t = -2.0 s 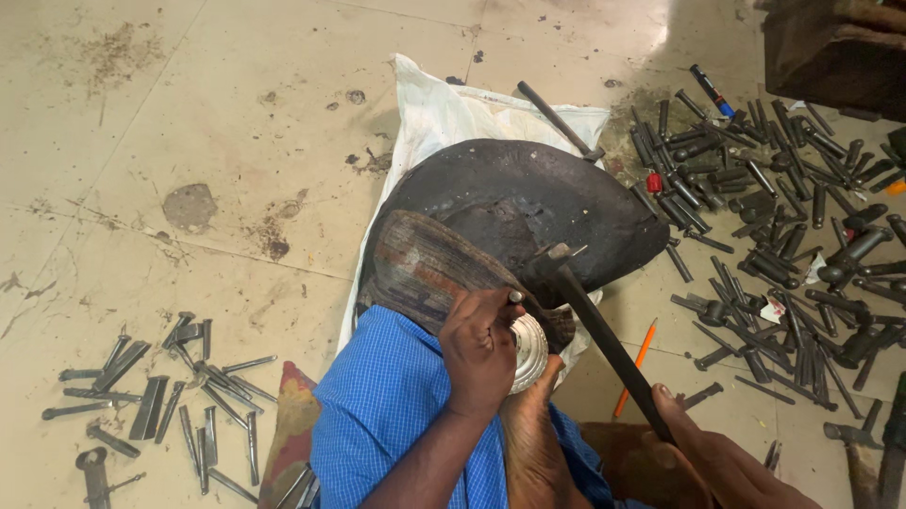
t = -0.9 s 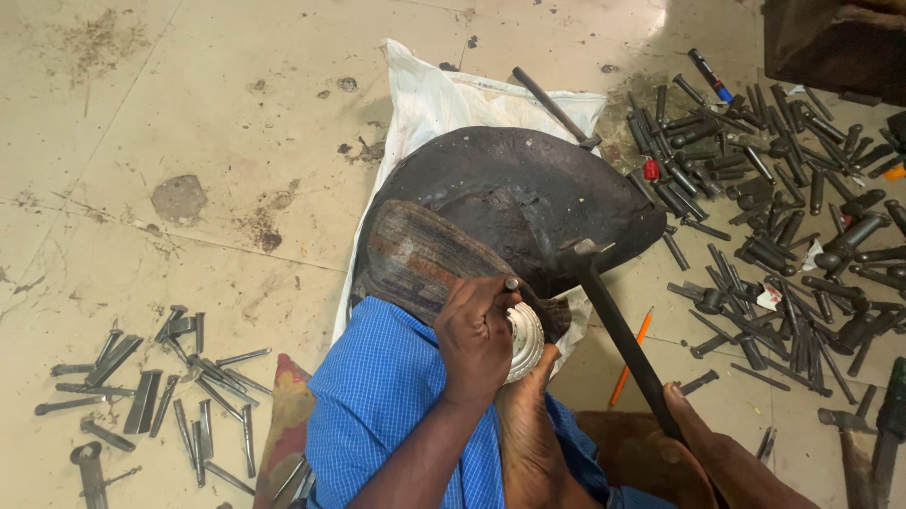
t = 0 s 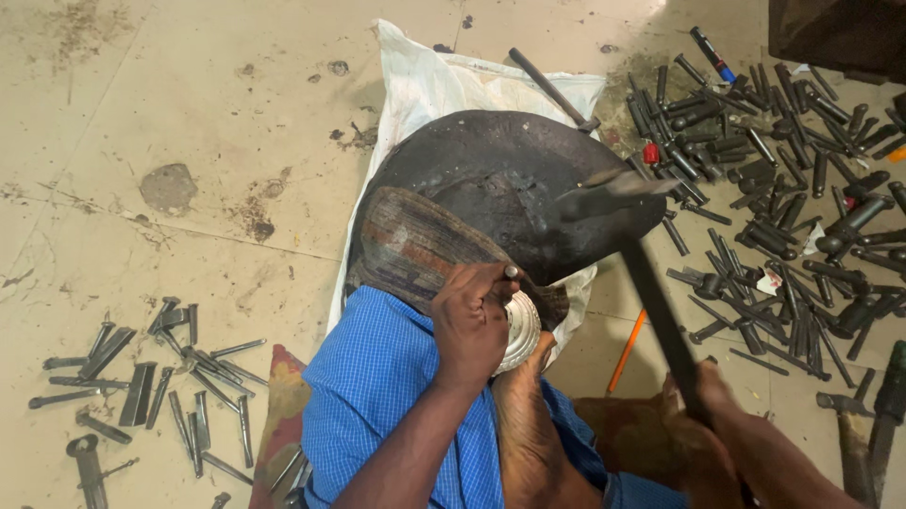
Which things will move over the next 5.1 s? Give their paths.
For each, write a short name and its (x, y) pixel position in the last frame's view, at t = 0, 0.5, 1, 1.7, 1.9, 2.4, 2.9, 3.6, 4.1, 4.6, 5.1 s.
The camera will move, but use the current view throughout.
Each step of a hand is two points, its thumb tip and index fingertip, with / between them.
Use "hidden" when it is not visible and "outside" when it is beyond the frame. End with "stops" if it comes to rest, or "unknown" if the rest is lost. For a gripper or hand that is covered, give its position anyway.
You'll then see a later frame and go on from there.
black-handled hammer: (661, 311) (591, 326) (674, 335) (629, 343) (675, 322) (697, 329) (614, 341) (674, 353) (791, 319) (604, 348) (661, 345)
small steel punch: (507, 276) (509, 277) (509, 276) (516, 279) (518, 278) (519, 280) (523, 286) (518, 275) (520, 279) (520, 282) (528, 287)
left hand: (484, 295)/(512, 268) (492, 291)/(513, 267) (499, 275)/(515, 269) (501, 286)/(516, 270) (499, 292)/(519, 272) (505, 289)/(522, 272) (518, 282)/(523, 275) (497, 281)/(518, 271) (494, 291)/(523, 273) (509, 282)/(523, 275) (519, 284)/(527, 280)
right hand: (670, 403)/(643, 383) (671, 410)/(668, 365) (663, 425)/(655, 390) (687, 439)/(695, 415) (698, 427)/(697, 407) (686, 435)/(695, 394) (670, 453)/(673, 394) (709, 466)/(723, 408) (726, 452)/(750, 399) (685, 452)/(695, 398) (680, 460)/(692, 406)

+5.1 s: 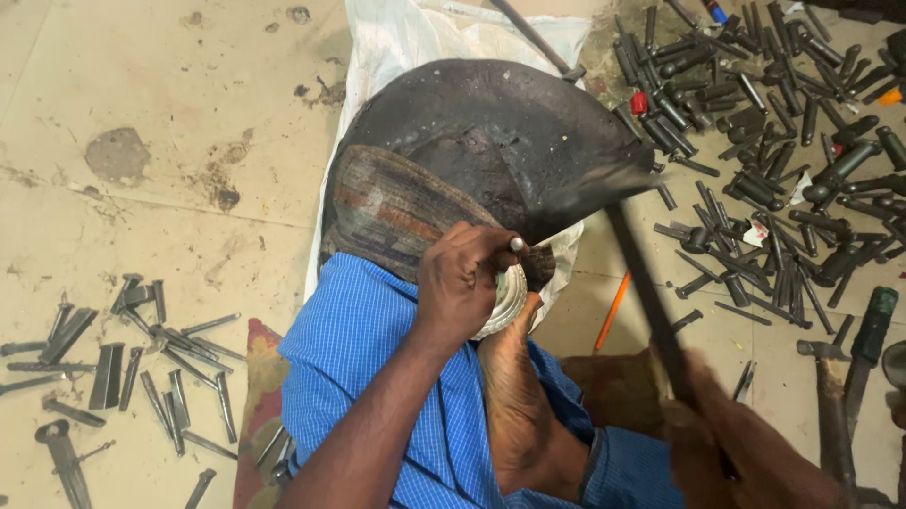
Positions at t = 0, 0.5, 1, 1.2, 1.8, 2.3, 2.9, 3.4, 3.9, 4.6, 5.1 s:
black-handled hammer: (648, 300) (602, 311) (719, 334) (690, 336) (623, 325) (628, 291) (587, 289) (640, 261) (619, 286) (597, 305) (625, 307)
small steel punch: (514, 247) (516, 251) (460, 226) (456, 225) (470, 232) (475, 239) (482, 244) (481, 241) (487, 242) (491, 249) (496, 254)
left hand: (504, 245)/(512, 240) (506, 250)/(514, 244) (471, 241)/(476, 222) (466, 241)/(453, 206) (483, 241)/(478, 209) (473, 246)/(476, 202) (469, 257)/(470, 196) (465, 255)/(469, 196) (467, 256)/(478, 196) (479, 260)/(484, 209) (472, 267)/(491, 216)
right hand: (666, 411)/(678, 359) (653, 411)/(664, 370) (700, 412)/(730, 365) (689, 412)/(708, 369) (650, 404)/(660, 352) (671, 383)/(676, 329) (667, 388)/(652, 322) (694, 367)/(697, 303) (662, 380)/(662, 312) (655, 383)/(657, 326) (651, 389)/(660, 338)

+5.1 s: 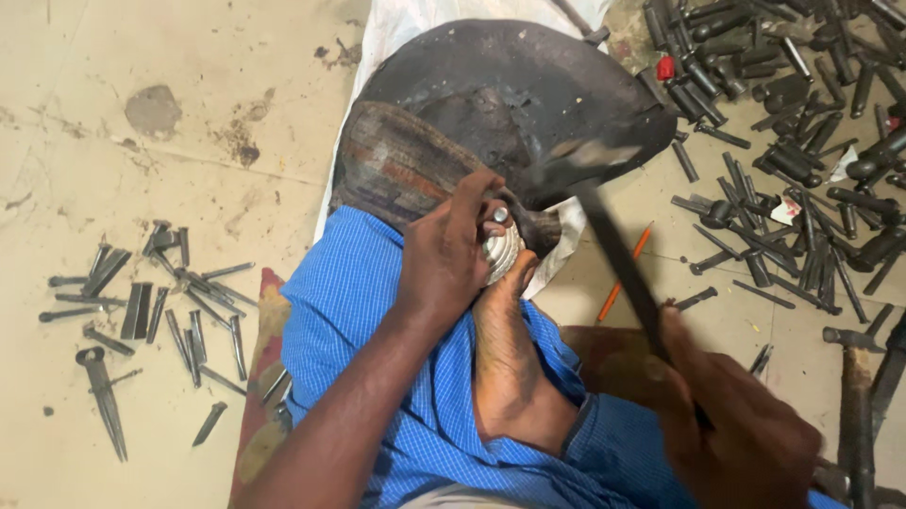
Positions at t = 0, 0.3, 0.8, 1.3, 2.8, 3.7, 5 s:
black-handled hammer: (628, 276) (634, 277) (598, 295) (616, 298) (684, 321) (749, 233) (659, 305)
small steel punch: (498, 216) (500, 219) (503, 225) (506, 228) (483, 198) (504, 197) (514, 225)
left hand: (475, 230)/(493, 176) (483, 228)/(495, 177) (494, 227)/(503, 188) (498, 232)/(506, 189) (488, 205)/(497, 173) (504, 201)/(510, 160) (504, 230)/(526, 186)
right hand: (649, 361)/(662, 308) (652, 369)/(668, 319) (637, 386)/(651, 337) (659, 388)/(673, 341) (675, 400)/(696, 347) (713, 349)/(741, 285) (618, 386)/(634, 340)

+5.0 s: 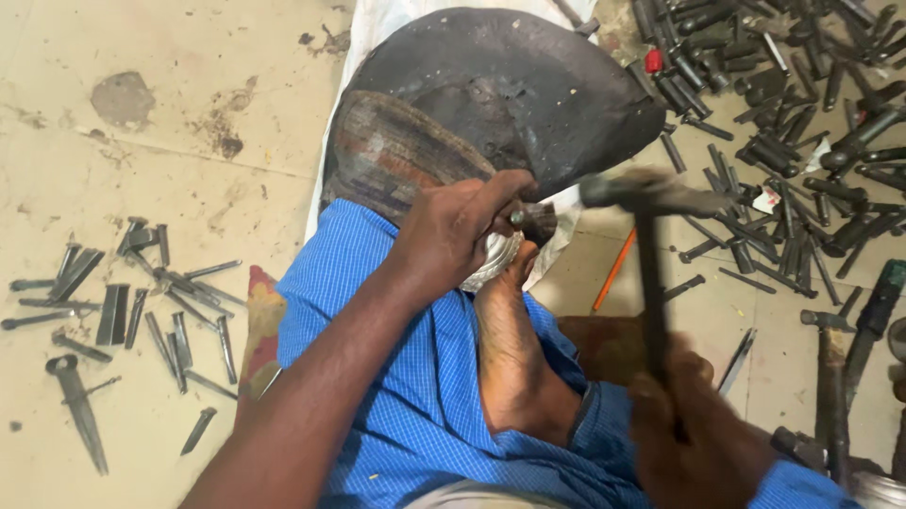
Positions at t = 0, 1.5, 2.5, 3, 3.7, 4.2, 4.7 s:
black-handled hammer: (653, 294) (644, 283) (579, 298) (630, 299) (643, 324) (624, 319) (709, 336)
small steel punch: (512, 218) (492, 216) (503, 224) (503, 231) (504, 234) (506, 238) (461, 208)
left hand: (502, 223)/(525, 179) (486, 225)/(503, 169) (487, 229)/(514, 186) (493, 237)/(509, 192) (506, 255)/(511, 203) (507, 260)/(515, 210) (451, 212)/(459, 164)
right hand: (615, 374)/(629, 329) (666, 384)/(686, 331) (628, 395)/(640, 345) (638, 388)/(646, 345) (643, 394)/(656, 361) (643, 405)/(654, 363) (692, 426)/(724, 386)

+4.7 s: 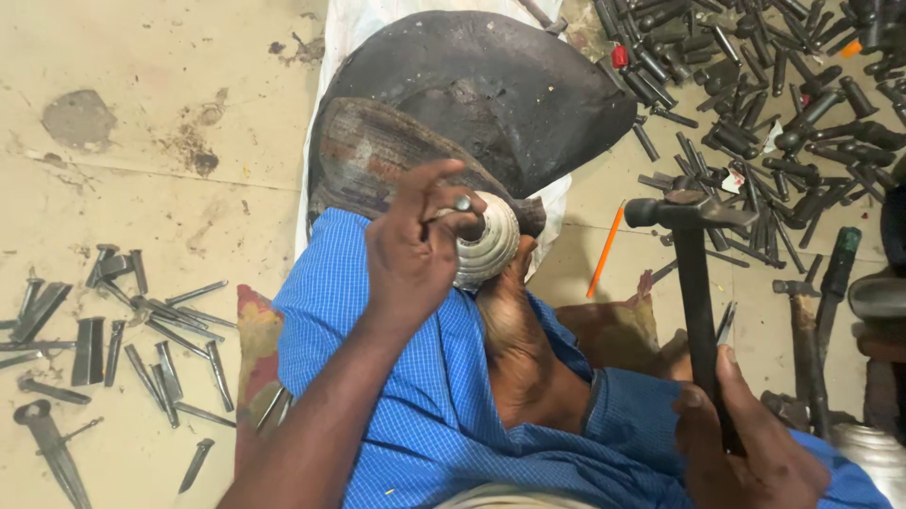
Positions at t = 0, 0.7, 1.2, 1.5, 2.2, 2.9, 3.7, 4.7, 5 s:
black-handled hammer: (698, 311) (627, 267) (615, 273) (613, 276) (610, 307) (592, 293) (597, 310) (640, 292) (638, 295)
small steel punch: (454, 208) (479, 217) (484, 223) (487, 228) (495, 233) (501, 241) (504, 248) (489, 128) (445, 131)
embossed silver vessel: (480, 240) (483, 243) (483, 243) (483, 243) (483, 243) (483, 243) (483, 243) (495, 225) (477, 223)
left hand: (444, 212)/(451, 163) (474, 218)/(479, 179) (482, 228)/(487, 183) (483, 231)/(488, 189) (488, 241)/(499, 201) (507, 260)/(512, 205) (487, 253)/(508, 214) (482, 152)/(489, 75) (447, 140)/(456, 115)
right hand: (691, 398)/(717, 357) (659, 360)/(675, 314) (635, 356)/(643, 310) (638, 359)/(650, 317) (642, 373)/(648, 343) (639, 381)/(645, 343) (645, 382)/(658, 348) (619, 365)/(620, 356) (625, 369)/(626, 357)

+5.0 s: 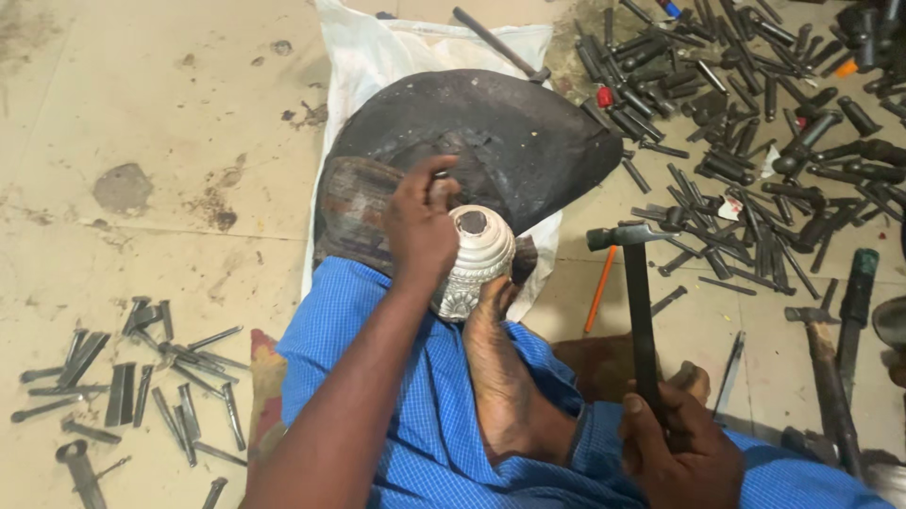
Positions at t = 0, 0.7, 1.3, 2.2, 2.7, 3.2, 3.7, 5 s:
black-handled hammer: (641, 325) (640, 311) (637, 266) (627, 257) (675, 244) (576, 272) (586, 271) (648, 265)
small steel punch: (440, 175) (471, 203) (493, 210) (491, 216) (489, 214) (489, 216) (490, 215) (477, 207)
left hand: (443, 183)/(450, 160) (482, 214)/(491, 191) (483, 213)/(503, 193) (478, 220)/(496, 187) (478, 217)/(493, 188) (476, 214)/(491, 188) (472, 216)/(487, 187) (474, 212)/(486, 173)
right hand: (632, 403)/(634, 390) (660, 400)/(658, 360) (667, 366)/(679, 309) (661, 372)/(676, 311) (705, 363)/(729, 311) (663, 357)/(662, 310) (664, 359)/(665, 334) (695, 376)/(703, 314)

